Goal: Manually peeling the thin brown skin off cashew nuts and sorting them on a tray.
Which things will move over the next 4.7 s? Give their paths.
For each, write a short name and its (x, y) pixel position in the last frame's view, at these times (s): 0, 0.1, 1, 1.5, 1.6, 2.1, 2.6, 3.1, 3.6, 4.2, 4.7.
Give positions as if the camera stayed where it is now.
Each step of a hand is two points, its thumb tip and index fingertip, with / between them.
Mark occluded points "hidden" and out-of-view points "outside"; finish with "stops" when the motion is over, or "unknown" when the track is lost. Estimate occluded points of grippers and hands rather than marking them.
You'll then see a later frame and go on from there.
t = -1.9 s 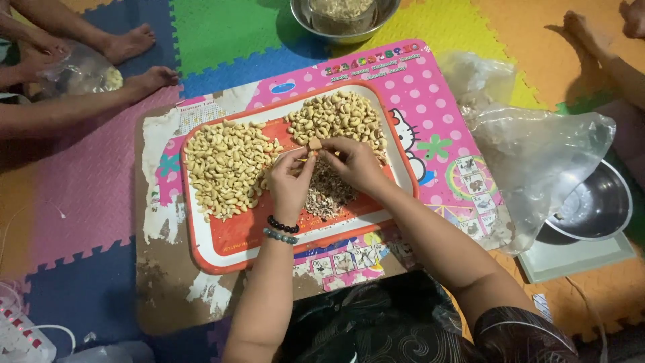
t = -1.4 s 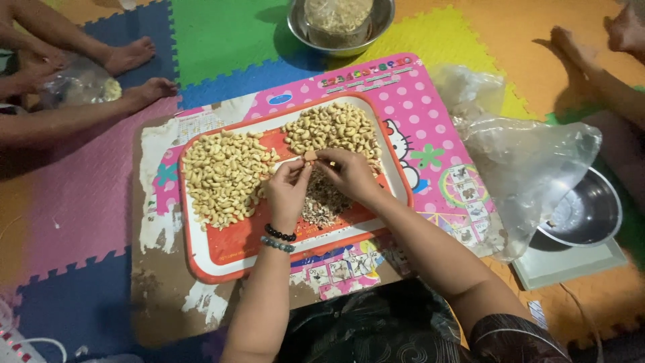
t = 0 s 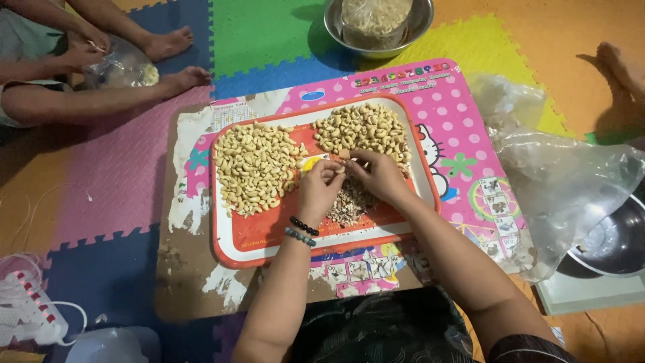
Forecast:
cashew nut: (342, 167) (340, 164) (337, 158) stops
left hand: (342, 175)/(339, 168) (339, 169)/(333, 161) (337, 163)/(333, 157) (337, 163)/(332, 158) (337, 163)/(333, 158) (336, 161)/(333, 157) (339, 162)/(336, 159) (337, 161)/(334, 156) stops

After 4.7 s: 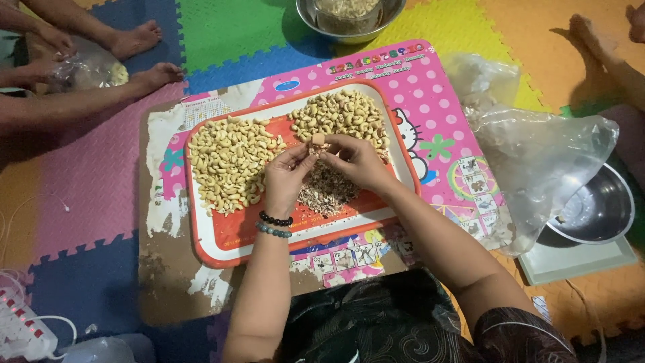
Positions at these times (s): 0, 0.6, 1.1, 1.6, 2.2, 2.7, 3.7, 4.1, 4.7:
left hand: (314, 155)/(307, 145) (318, 157)/(315, 156) (317, 158)/(310, 148) stops
right hand: (324, 156)/(319, 140) (327, 153)/(320, 147) (322, 159)/(318, 141) (327, 150)/(317, 143) (325, 159)/(317, 152) (320, 158)/(315, 146) (323, 153)/(321, 142) (321, 156)/(319, 147) (324, 153)/(321, 142)

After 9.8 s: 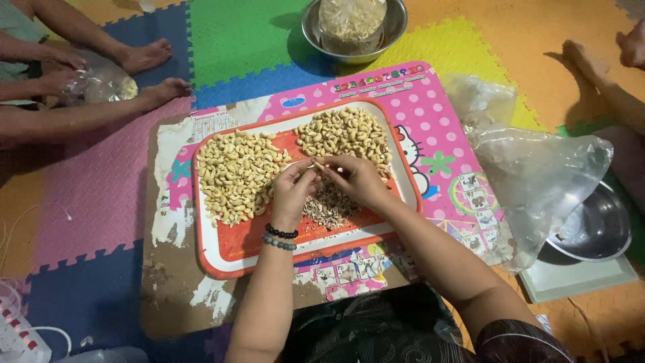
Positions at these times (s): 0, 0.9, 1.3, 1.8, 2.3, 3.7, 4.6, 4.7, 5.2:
small dark-handled peeling knife: (339, 169) (339, 166) (339, 167) (337, 170) (347, 155) (336, 168) (350, 151) (349, 151) (337, 164)
cashew nut: hidden hidden hidden hidden hidden hidden (294, 137) (291, 137) (311, 161)
left hand: (316, 171)/(313, 160) (314, 170)/(314, 161) (316, 172)/(314, 161) (307, 161)/(312, 158) (305, 162)/(310, 157) (314, 168)/(310, 162) (289, 145)/(292, 137) (289, 149)/(289, 132) (304, 161)/(306, 154)
right hand: (322, 171)/(319, 160) (327, 167)/(322, 158) (325, 168)/(320, 159) (323, 172)/(319, 165) (331, 157)/(333, 147) (324, 167)/(321, 159) (338, 147)/(337, 141) (339, 148)/(337, 143) (324, 169)/(322, 160)

